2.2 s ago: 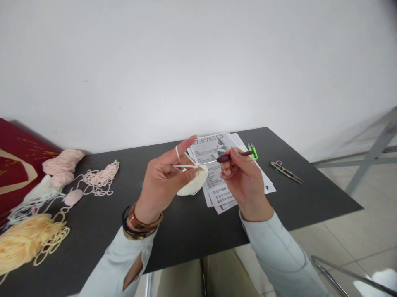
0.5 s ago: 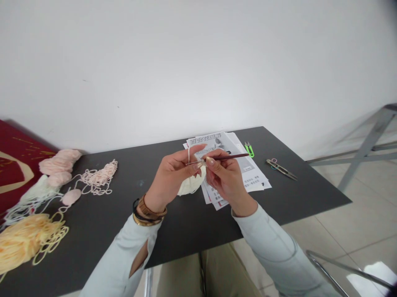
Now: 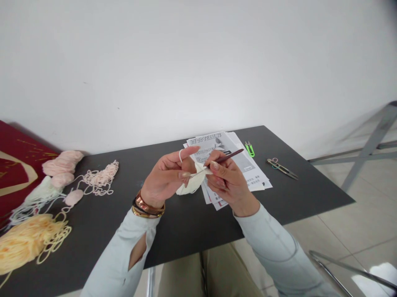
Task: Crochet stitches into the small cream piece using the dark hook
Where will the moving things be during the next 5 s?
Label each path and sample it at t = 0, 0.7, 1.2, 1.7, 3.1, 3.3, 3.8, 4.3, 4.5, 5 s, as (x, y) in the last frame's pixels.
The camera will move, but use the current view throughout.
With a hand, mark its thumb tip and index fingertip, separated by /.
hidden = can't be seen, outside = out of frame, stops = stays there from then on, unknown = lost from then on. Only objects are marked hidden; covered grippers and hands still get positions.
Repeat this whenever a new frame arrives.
dark red crochet hook: (222, 159) (228, 155) (224, 154) (217, 153) (216, 160) (218, 159) (218, 154) (215, 154) (215, 154) (211, 175)
small cream crochet piece: (207, 170) (211, 170) (207, 167) (191, 164) (189, 166) (190, 165) (189, 165) (191, 164) (192, 163) (191, 158)
left hand: (191, 173)/(198, 148) (192, 176)/(186, 182) (200, 182)/(206, 142) (194, 168)/(199, 139) (187, 168)/(195, 137) (186, 169)/(193, 134) (185, 169)/(185, 130) (190, 167)/(184, 130) (189, 167)/(185, 131) (189, 160)/(177, 127)
right hand: (209, 163)/(211, 166) (215, 162)/(216, 164) (210, 158)/(212, 162) (194, 159)/(198, 161) (204, 158)/(206, 160) (211, 156)/(209, 157) (215, 150)/(216, 155) (213, 148)/(215, 153) (212, 148)/(214, 154) (203, 177)/(198, 166)

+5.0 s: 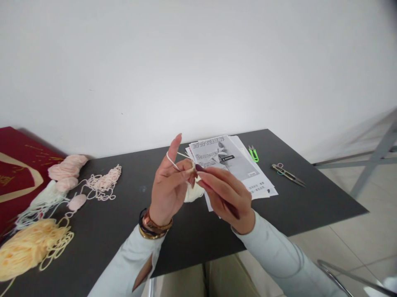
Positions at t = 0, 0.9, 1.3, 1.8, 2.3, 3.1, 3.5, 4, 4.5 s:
dark red crochet hook: (214, 186) (217, 172) (224, 172) (233, 180) (235, 182) (204, 204) (210, 199) (237, 184) (221, 165)
small cream crochet piece: (194, 167) (184, 189) (184, 191) (183, 189) (183, 187) (182, 174) (184, 172) (185, 176) (189, 176)
left hand: (192, 171)/(179, 135) (176, 189)/(183, 147) (175, 192)/(183, 149) (175, 190)/(185, 147) (176, 186)/(185, 145) (179, 176)/(178, 136) (183, 174)/(169, 136) (181, 175)/(180, 139) (187, 177)/(184, 142)
right hand: (206, 187)/(201, 178) (223, 165)/(213, 170) (230, 165)/(220, 172) (234, 180)/(224, 179) (235, 183)/(225, 181) (197, 209)/(189, 210) (201, 201)/(193, 192) (231, 183)/(222, 178) (222, 158)/(214, 163)

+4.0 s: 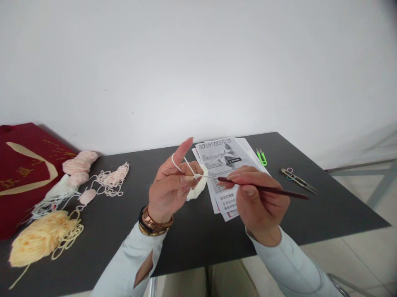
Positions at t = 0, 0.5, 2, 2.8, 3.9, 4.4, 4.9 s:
dark red crochet hook: (251, 186) (232, 167) (230, 166) (227, 165) (233, 168) (236, 169) (240, 168)
small cream crochet piece: (197, 176) (200, 177) (207, 169) (207, 169) (200, 166) (201, 167) (202, 170)
left hand: (192, 175)/(193, 139) (198, 177)/(197, 142) (211, 169)/(201, 141) (210, 168)/(197, 146) (199, 166)/(194, 143) (200, 167)/(195, 144) (204, 171)/(199, 146)
right hand: (245, 185)/(235, 180) (234, 159)/(225, 165) (226, 160)/(219, 161) (226, 159)/(220, 159) (230, 165)/(225, 162) (233, 167)/(230, 163) (237, 164)/(232, 163)

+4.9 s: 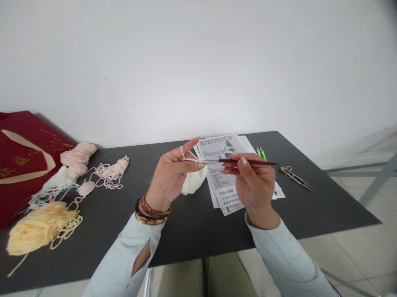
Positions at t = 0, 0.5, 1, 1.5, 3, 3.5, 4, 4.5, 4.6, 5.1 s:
dark red crochet hook: (242, 162) (242, 162) (245, 161) (236, 159) (236, 158) (231, 176) (231, 161) (230, 166) (231, 162) (237, 160)
small cream crochet piece: (204, 163) (204, 166) (206, 171) (205, 162) (207, 161) (209, 164) (208, 162) (207, 162) stops
left hand: (206, 164)/(201, 140) (205, 168)/(203, 143) (208, 173)/(208, 149) (208, 162)/(203, 139) (210, 161)/(194, 133) (209, 160)/(194, 140) (210, 160)/(195, 136) (204, 160)/(200, 139) (203, 160)/(199, 138) (202, 159)/(198, 136)
right hand: (240, 158)/(234, 156) (240, 161)/(237, 159) (244, 158)/(240, 158) (233, 153)/(232, 157) (233, 149)/(234, 159) (218, 172)/(217, 167) (223, 161)/(221, 157) (223, 165)/(223, 160) (227, 162)/(226, 157) (238, 157)/(234, 154)

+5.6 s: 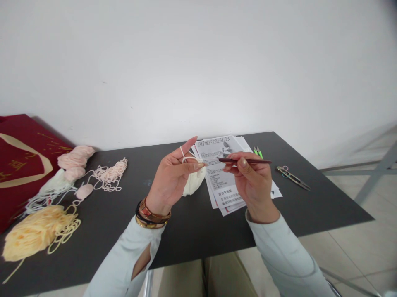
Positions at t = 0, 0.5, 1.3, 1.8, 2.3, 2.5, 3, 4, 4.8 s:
dark red crochet hook: (239, 161) (240, 159) (239, 158) (234, 160) (237, 159) (237, 159) (234, 160) (236, 159) (224, 180)
left hand: (203, 163)/(198, 138) (205, 166)/(201, 140) (208, 165)/(200, 137) (209, 169)/(206, 143) (209, 166)/(200, 139) (210, 167)/(201, 139) (211, 165)/(195, 135) (211, 165)/(197, 139) (205, 161)/(197, 140)
right hand: (239, 158)/(236, 156) (240, 157)/(236, 156) (240, 155)/(235, 155) (234, 155)/(228, 156) (237, 156)/(232, 155) (236, 156)/(232, 155) (231, 154)/(230, 158) (238, 150)/(231, 156) (214, 179)/(212, 173)

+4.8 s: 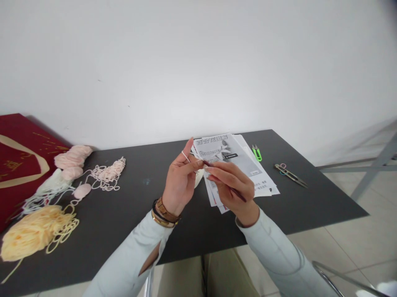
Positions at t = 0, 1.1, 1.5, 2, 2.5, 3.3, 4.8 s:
dark red crochet hook: (222, 178) (235, 162) (234, 160) (234, 159) (236, 158) (240, 159) (235, 158)
left hand: (204, 159)/(196, 139) (200, 158)/(191, 134) (200, 160)/(191, 135) (200, 161)/(191, 136) (203, 162)/(194, 135) (207, 169)/(202, 140) (211, 165)/(202, 138)
right hand: (212, 177)/(210, 171) (235, 159)/(231, 156) (235, 158)/(231, 155) (235, 156)/(232, 154) (238, 154)/(233, 154) (242, 154)/(237, 155) (235, 152)/(231, 156)

